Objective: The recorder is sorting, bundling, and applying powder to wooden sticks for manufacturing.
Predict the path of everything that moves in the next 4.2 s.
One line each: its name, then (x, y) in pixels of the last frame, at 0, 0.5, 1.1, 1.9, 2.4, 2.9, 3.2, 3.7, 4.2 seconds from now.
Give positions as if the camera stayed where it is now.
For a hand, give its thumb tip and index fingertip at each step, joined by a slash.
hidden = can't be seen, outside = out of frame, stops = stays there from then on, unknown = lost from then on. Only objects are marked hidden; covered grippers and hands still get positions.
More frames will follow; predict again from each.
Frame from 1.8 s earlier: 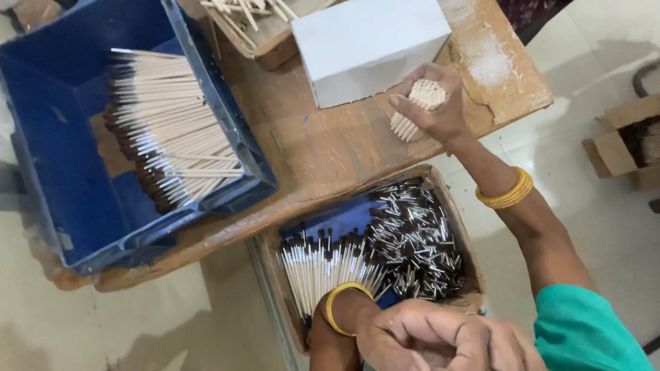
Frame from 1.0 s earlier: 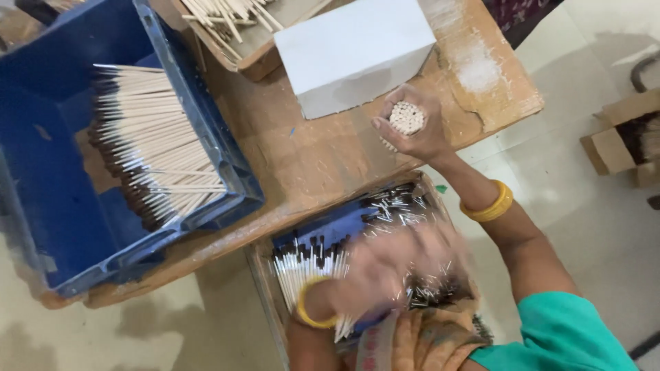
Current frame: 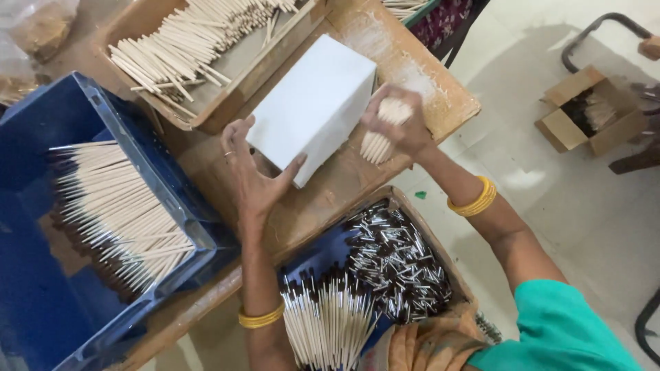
bundle of wooden sticks: (385, 130) (402, 108) (315, 102) (311, 103) (369, 47) (419, 72) (447, 86) (462, 118) (376, 298)
white box cover: (312, 107) (270, 87) (201, 99) (215, 94) (254, 92) (316, 106) (306, 104) (311, 107) (311, 107)
left hand: (304, 161)/(251, 120) (249, 153)/(220, 128) (190, 183)/(207, 160) (200, 180)/(209, 166) (230, 159)/(215, 139) (316, 169)/(290, 133) (309, 167)/(282, 133) (341, 195)/(313, 179) (379, 301)/(400, 294)
right hand: (362, 127)/(369, 118) (401, 77)/(408, 74) (291, 105)/(299, 98) (286, 111)/(292, 106) (374, 7)/(372, 12) unknown

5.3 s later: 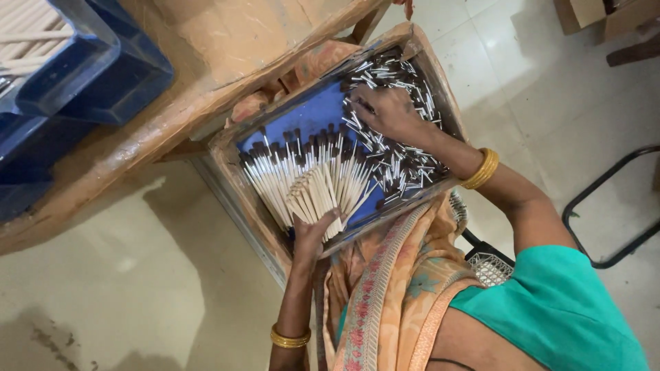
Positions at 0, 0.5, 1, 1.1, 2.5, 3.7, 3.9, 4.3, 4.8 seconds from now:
bundle of wooden sticks: (315, 201) (318, 195) (331, 195) (336, 196) (282, 187) (311, 187) (318, 188) (346, 191) (303, 187)
brush head with metal ferrule: hidden hidden hidden hidden hidden (346, 127) (352, 140) (347, 147) hidden
left hand: (335, 212)/(323, 195) (346, 207)/(337, 193) (352, 209)/(335, 189) (350, 207)/(333, 192) (308, 193)/(297, 181) (339, 197)/(335, 186) (345, 202)/(341, 186) (341, 205)/(327, 182) (320, 191)/(306, 179)
right hand: (356, 110)/(357, 103) (360, 132)/(354, 134) (359, 153)/(359, 154) (357, 149)/(356, 152) unknown

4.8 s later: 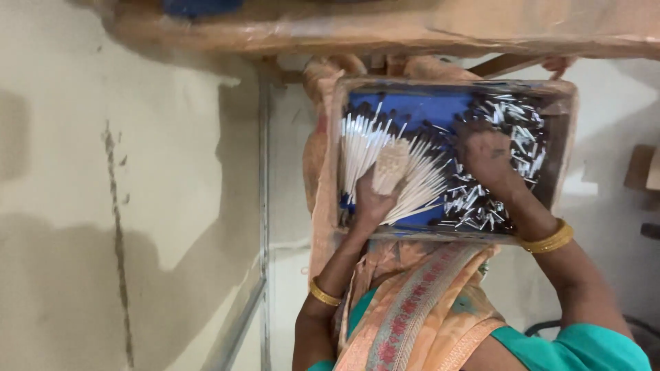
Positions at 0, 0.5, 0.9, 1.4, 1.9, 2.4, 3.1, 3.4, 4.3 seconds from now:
bundle of wooden sticks: (390, 168) (398, 172) (396, 170) (413, 184) (380, 192) (401, 180) (382, 193) (395, 179) (437, 206)
brush head with metal ferrule: hidden hidden (459, 130) (466, 155) hidden hidden hidden hidden hidden
left hand: (405, 180)/(396, 162) (405, 186)/(398, 169) (416, 193)/(414, 177) (426, 208)/(412, 178) (401, 207)/(389, 196) (424, 200)/(422, 188) (400, 210)/(398, 200) (421, 198)/(415, 184) (442, 211)/(440, 187)
right hand: (458, 137)/(453, 125) (458, 126)/(452, 110) (460, 134)/(455, 128) (461, 160)/(456, 158) (474, 124)/(468, 116) (471, 147)/(463, 150) (449, 154)/(443, 154) (451, 160)/(447, 161) (474, 160)/(465, 164)

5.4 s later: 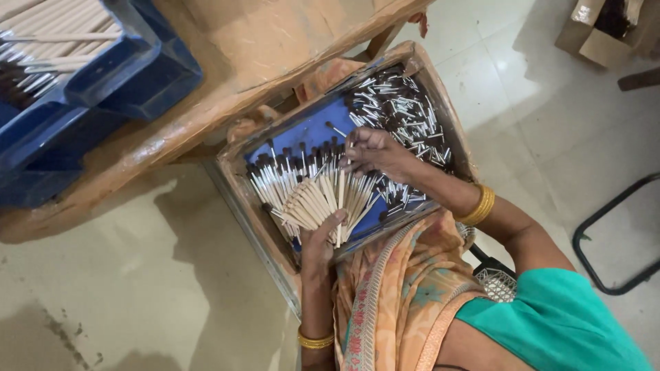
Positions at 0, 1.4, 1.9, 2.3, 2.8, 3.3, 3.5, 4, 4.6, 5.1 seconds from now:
bundle of wooden sticks: (311, 207) (318, 203) (306, 221) (302, 210) (310, 205) (315, 224) (306, 221) (302, 212) (309, 210) (332, 221)
left hand: (340, 214)/(326, 198) (347, 212)/(337, 199) (332, 224)/(314, 219) (333, 212)/(321, 200) (339, 207)/(334, 197) (338, 229)/(323, 223) (334, 225)/(313, 215) (330, 210)/(322, 199) (337, 208)/(333, 200) (344, 220)/(330, 209)
right hand: (350, 150)/(349, 150) (347, 166)/(347, 165) (360, 125)/(348, 112) (345, 126)/(347, 121) (351, 156)/(350, 161) (350, 141)/(344, 131) (343, 136)/(344, 130) (375, 150)/(358, 141) (349, 155)/(345, 156) (341, 166)/(344, 162)

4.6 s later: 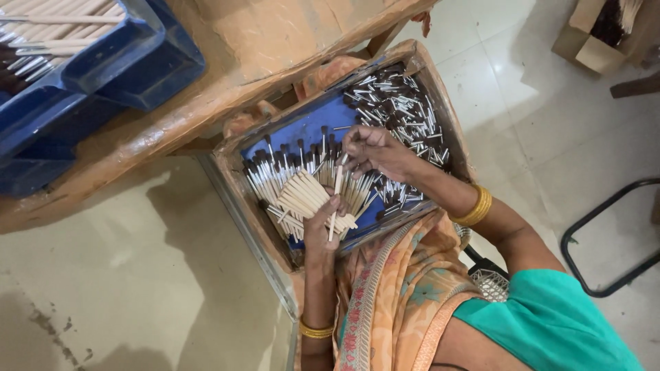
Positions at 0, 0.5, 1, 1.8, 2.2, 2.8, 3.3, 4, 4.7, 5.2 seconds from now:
bundle of wooden sticks: (308, 200) (330, 212) (303, 204) (344, 213) (307, 223) (304, 205) (323, 215) (309, 201) (313, 222) (313, 199)
brush head with metal ferrule: hidden hidden (341, 148) (356, 156) hidden hidden hidden hidden hidden hidden
left hand: (337, 200)/(333, 191) (342, 212)/(329, 201) (334, 207)/(329, 201) (349, 206)/(340, 197) (329, 226)/(320, 222) (331, 204)/(334, 200) (334, 212)/(323, 204) (337, 204)/(334, 195) (335, 224)/(322, 220) (338, 197)/(338, 194)
right hand: (352, 145)/(347, 147) (341, 158)/(344, 154) (344, 144)/(343, 147) (350, 160)/(351, 166) (362, 98)/(357, 88) (347, 146)/(342, 151) (335, 144)/(335, 143) (350, 147)/(348, 150) (358, 130)/(352, 120) (358, 128)/(356, 129)

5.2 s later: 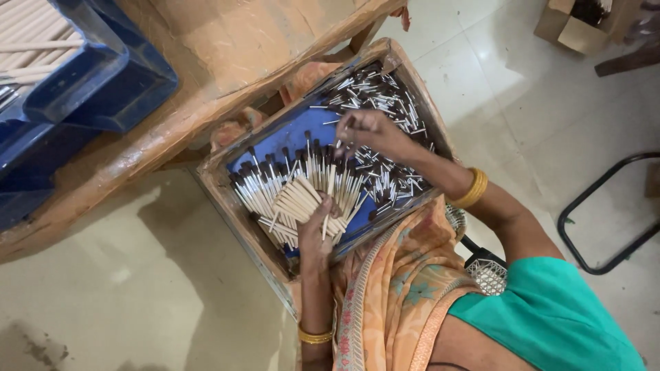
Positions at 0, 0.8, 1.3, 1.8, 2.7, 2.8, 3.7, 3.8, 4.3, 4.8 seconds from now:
bundle of wooden sticks: (302, 203) (301, 226) (299, 208) (320, 210) (298, 205) (298, 205) (290, 223) (286, 221) (297, 209) (312, 216)
left hand: (328, 200)/(328, 197) (326, 225)/(309, 214) (328, 206)/(326, 201) (339, 205)/(326, 200) (322, 203)/(323, 196) (323, 203)/(323, 196) (312, 222)/(301, 215) (311, 218)/(296, 207) (320, 206)/(321, 200) (329, 211)/(322, 207)
right hand: (342, 130)/(341, 130) (343, 125)/(332, 118) (339, 152)/(334, 153) (340, 164)/(341, 167) (334, 150)/(331, 155) (334, 151)/(332, 157) (337, 109)/(332, 95) (340, 103)/(335, 92) (333, 152)/(330, 154) (335, 161)/(333, 165)

